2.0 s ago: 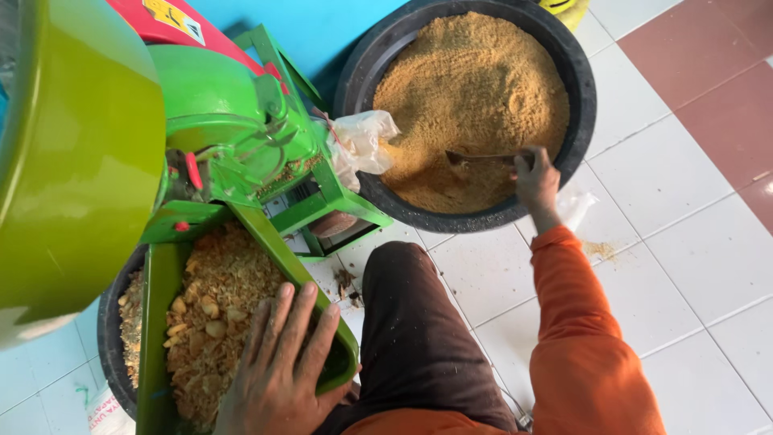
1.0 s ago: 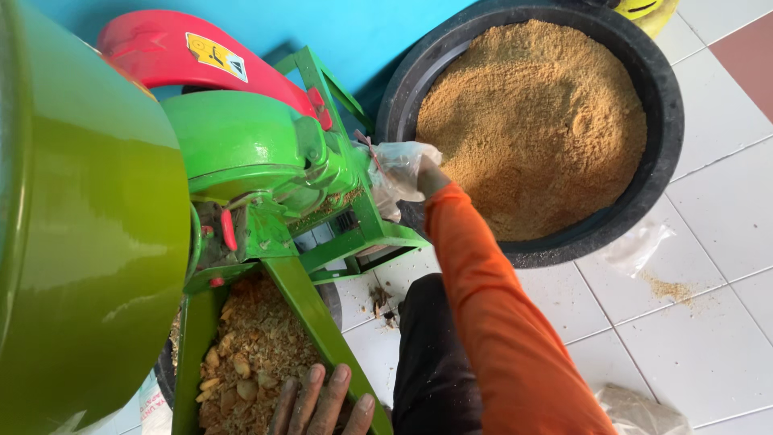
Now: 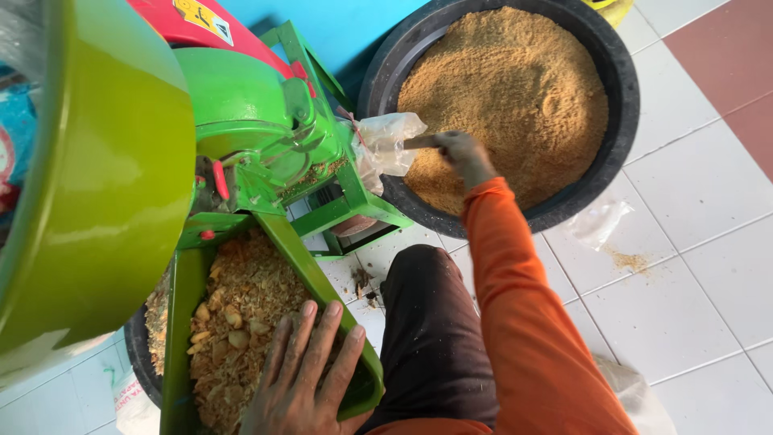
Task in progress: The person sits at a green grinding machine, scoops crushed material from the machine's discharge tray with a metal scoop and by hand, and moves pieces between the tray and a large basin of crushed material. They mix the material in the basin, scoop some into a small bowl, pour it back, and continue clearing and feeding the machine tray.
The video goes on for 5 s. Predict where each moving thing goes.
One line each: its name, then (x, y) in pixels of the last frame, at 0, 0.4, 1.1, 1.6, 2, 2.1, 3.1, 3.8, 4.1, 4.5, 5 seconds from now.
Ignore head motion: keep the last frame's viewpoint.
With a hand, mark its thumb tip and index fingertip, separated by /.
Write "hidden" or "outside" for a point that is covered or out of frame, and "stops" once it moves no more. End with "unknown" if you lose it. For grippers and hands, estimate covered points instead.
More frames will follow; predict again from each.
long flat metal scoop: (418, 143) (479, 181) (418, 216) (421, 211) (469, 206) (487, 244) (203, 369) (218, 387) (201, 395) outside (195, 386)
left hand: (378, 401)/(358, 329) (374, 402)/(354, 333) (377, 409)/(350, 341) (376, 409)/(348, 344) (374, 409)/(337, 341) (374, 429)/(328, 342) (237, 368)/(230, 341) (241, 364)/(235, 343) (219, 312)/(219, 307) (212, 275)/(218, 272) (219, 324)/(222, 326)
right hand: (431, 125)/(427, 130) (515, 182)/(513, 189) (427, 229)/(423, 225) (430, 221)/(427, 219) (466, 238)/(481, 227) (479, 251)/(493, 242) (254, 400)/(252, 382) (263, 422)/(277, 405) (254, 432)/(263, 416) outside (247, 422)/(246, 417)

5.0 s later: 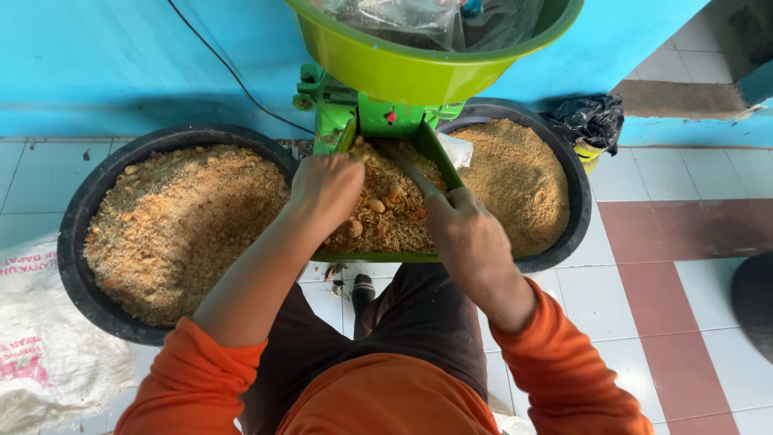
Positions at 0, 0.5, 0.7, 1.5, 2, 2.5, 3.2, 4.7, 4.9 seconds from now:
long flat metal scoop: (417, 175) (431, 172) (418, 181) (410, 183) (407, 178) (406, 184) (460, 183) (436, 176) (439, 187)
left hand: (341, 184)/(340, 188) (349, 198)/(353, 191) (346, 205)/(366, 187) (352, 221)/(363, 188) (352, 216)/(363, 188) (353, 213)/(363, 186) (353, 216)/(363, 194) (385, 219)/(393, 207) (383, 214)/(389, 204)
right hand: (437, 214)/(441, 209) (450, 207)/(452, 200) (457, 217)/(457, 210) (436, 222)/(440, 221) (438, 211)/(446, 211) (435, 217)/(436, 213) (529, 219)/(522, 216) (468, 213)/(476, 207) (464, 219)/(466, 210)

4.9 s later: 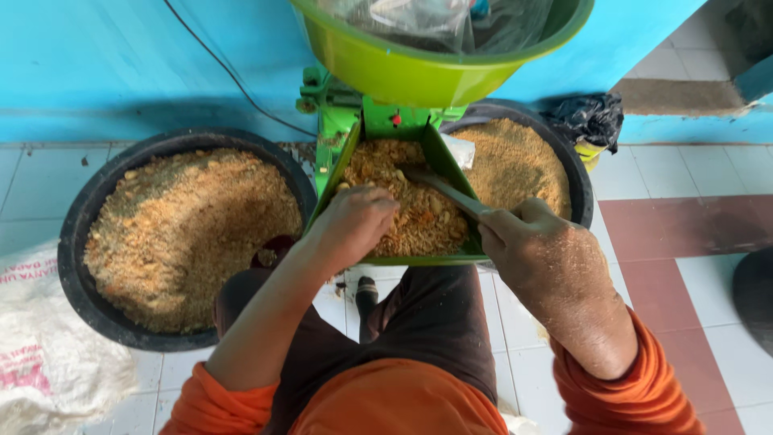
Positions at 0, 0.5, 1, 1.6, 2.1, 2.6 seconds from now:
left hand: (391, 218)/(396, 208) (379, 184)/(376, 186) (377, 151)/(387, 149) (357, 211)/(367, 202) (367, 209)/(361, 205) (372, 212)/(363, 210)
right hand: (475, 223)/(477, 214) (476, 221)/(480, 216) (478, 226)/(482, 221) (470, 233)/(470, 228) (453, 221)/(455, 212) (464, 237)/(467, 228)

